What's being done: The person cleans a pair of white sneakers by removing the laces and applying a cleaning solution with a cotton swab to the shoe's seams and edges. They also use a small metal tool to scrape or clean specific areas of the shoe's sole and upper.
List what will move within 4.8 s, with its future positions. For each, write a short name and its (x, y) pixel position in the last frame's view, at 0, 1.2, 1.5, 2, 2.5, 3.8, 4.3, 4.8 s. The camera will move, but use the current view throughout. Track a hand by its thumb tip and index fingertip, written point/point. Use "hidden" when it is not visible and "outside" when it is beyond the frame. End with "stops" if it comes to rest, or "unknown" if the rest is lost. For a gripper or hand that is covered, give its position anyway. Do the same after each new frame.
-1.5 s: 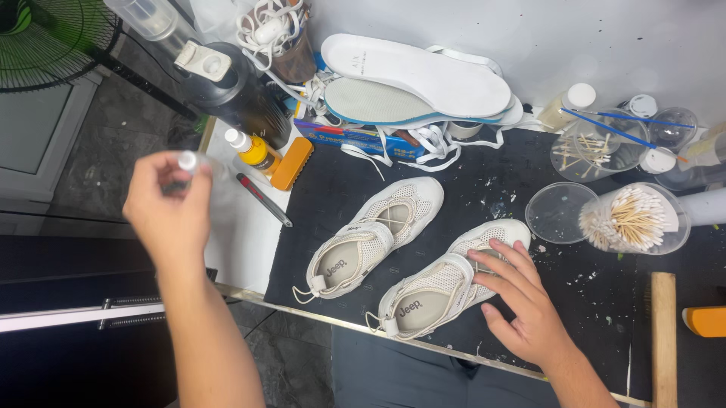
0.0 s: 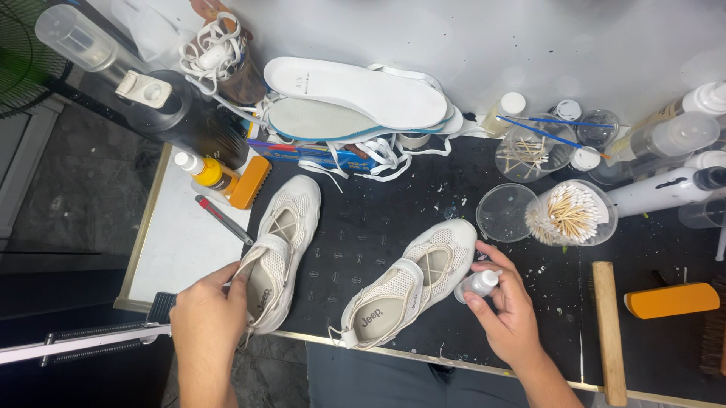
beige Jeep mesh shoe: (279, 252) (269, 232) (269, 232) (275, 226) (272, 224) (317, 234) stops
beige Jeep mesh shoe: (408, 283) (335, 243) (334, 243) (334, 251) stops
small clear dropper bottle: (476, 284) (467, 295) (473, 288) (476, 288) (475, 287) outside (696, 255) (670, 246)
left hand: (243, 276)/(239, 266) (311, 271)/(304, 237) (313, 264)/(305, 234) (290, 259)/(242, 230) (280, 251)/(238, 218) (329, 251)/(332, 225) (329, 257)/(340, 214) (323, 162)/(317, 174)
right hand: (471, 294)/(473, 269) (458, 311)/(466, 283) (462, 301)/(473, 271) (466, 300)/(475, 270) (466, 301)/(473, 270) (687, 276)/(718, 258) (660, 266)/(717, 236) (581, 340)/(593, 332)

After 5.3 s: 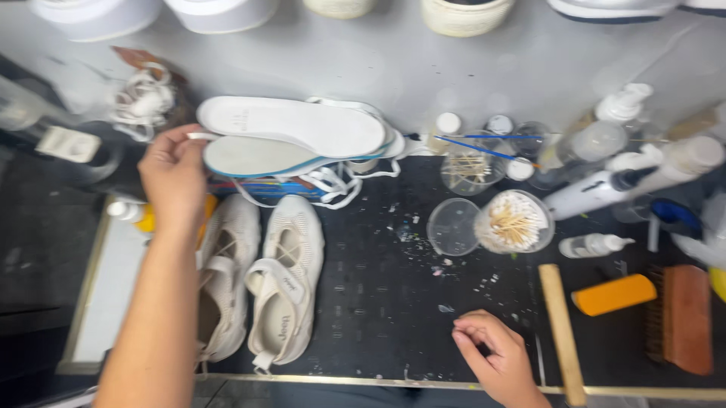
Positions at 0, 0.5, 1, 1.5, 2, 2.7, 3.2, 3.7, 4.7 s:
flat white shoelace: (338, 186) (338, 186) (338, 186) (338, 186) (337, 185) (271, 211) (272, 252) (353, 299) (422, 278)
left hand: (200, 135)/(201, 127) (249, 196)/(237, 199) (211, 156)/(229, 159) (245, 177)/(230, 170) (341, 225)/(348, 175) (258, 222)/(259, 201) (256, 255)/(258, 227) (335, 309)/(340, 281) (400, 322)/(374, 249)
right hand: (458, 333)/(459, 323) (463, 331)/(464, 323) (465, 333)/(464, 324) (465, 333)/(466, 323) (467, 334)/(466, 324) (466, 333)/(466, 323) (463, 329)/(462, 319) (368, 324)/(367, 293) (426, 273)/(419, 264)

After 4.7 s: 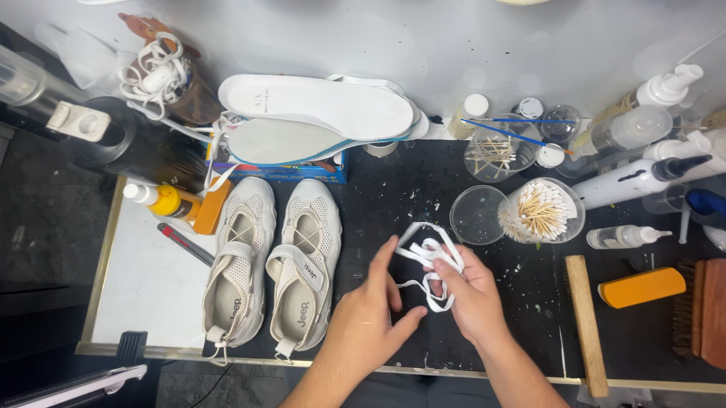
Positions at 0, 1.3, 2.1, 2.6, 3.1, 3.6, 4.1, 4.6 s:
flat white shoelace: (432, 267) (464, 292) (412, 280) (302, 274) (189, 132) (195, 130) (214, 123) (218, 131)
left hand: (416, 317)/(388, 241) (459, 324)/(457, 294) (393, 278)/(419, 263) (263, 254)/(302, 272) (147, 124)/(169, 120) (165, 119)/(186, 125) (210, 129)/(213, 143) (239, 164)/(240, 150)
right hand: (439, 264)/(431, 254) (476, 259)/(463, 261) (414, 286)/(404, 280) (388, 337)/(390, 295) (416, 296)/(409, 277) (416, 295)/(412, 288) stops

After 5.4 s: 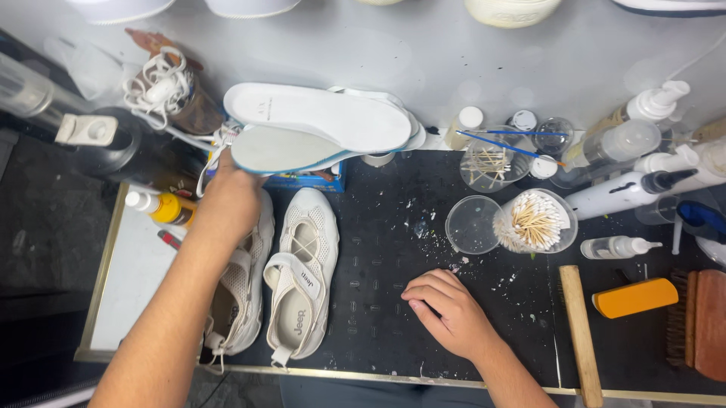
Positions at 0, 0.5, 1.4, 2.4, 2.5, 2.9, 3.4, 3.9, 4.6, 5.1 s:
left hand: (258, 181)/(259, 169) (254, 176)/(254, 161) (256, 203)/(268, 175) (265, 211)/(280, 172) (266, 206)/(279, 172) (260, 198)/(270, 173) (218, 191)/(191, 163) (225, 187)/(200, 184) (227, 168)/(221, 160) (236, 192)/(237, 182)

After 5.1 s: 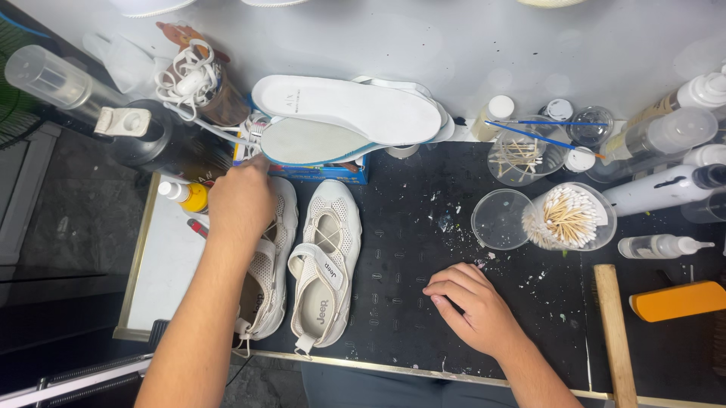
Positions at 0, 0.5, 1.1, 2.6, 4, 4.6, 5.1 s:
long wooden-handled brush: (615, 335) (615, 335) (615, 335) (594, 322) (648, 338) stops
small clear plastic cup: hidden hidden hidden hidden outside outside (689, 312)
red and black utility knife: (198, 228) (198, 228) (233, 242) (214, 249) stops
left hand: (262, 182)/(262, 171) (175, 224)/(170, 209) (213, 226)/(206, 208) (169, 189)/(168, 176) (408, 319)/(416, 306) (472, 322)/(486, 313) (487, 330)/(498, 321)
right hand: (434, 298)/(430, 293) (436, 300)/(431, 294) (598, 360)/(605, 346) (606, 336)/(604, 326) (670, 286)/outside outside (683, 340)/(704, 340)

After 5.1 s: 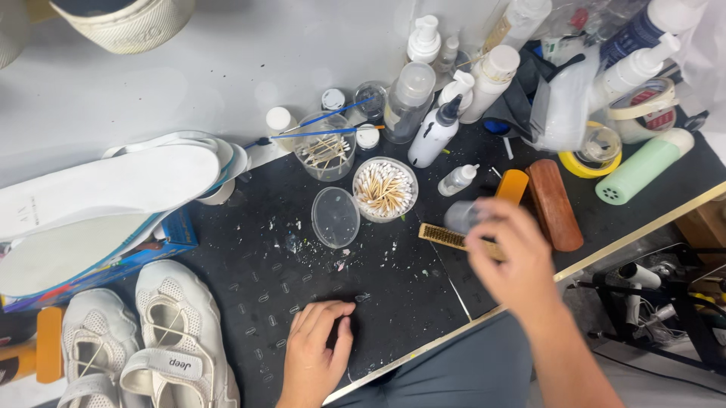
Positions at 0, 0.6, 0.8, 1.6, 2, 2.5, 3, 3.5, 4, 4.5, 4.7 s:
small clear plastic cup: (462, 216) (327, 279) (263, 242) (255, 203) (251, 198) stops
white three-stripe sneaker: hidden hidden hidden hidden hidden hidden hidden (713, 29) (361, 321) (264, 323) (254, 311)
left hand: (347, 320)/(349, 307) (332, 298)/(308, 272) (272, 258)/(246, 242) (268, 220)/(228, 200) (267, 218)/(229, 201) (283, 255)/(253, 236) (276, 259)/(250, 242) (361, 324)/(354, 290) outside/(277, 302) outside/(212, 321) (238, 400)/(208, 318)
right hand: (470, 240)/(477, 232) (382, 293)/(394, 264) (440, 213)/(478, 191) (456, 219)/(484, 181) (481, 211)/(497, 169) unknown

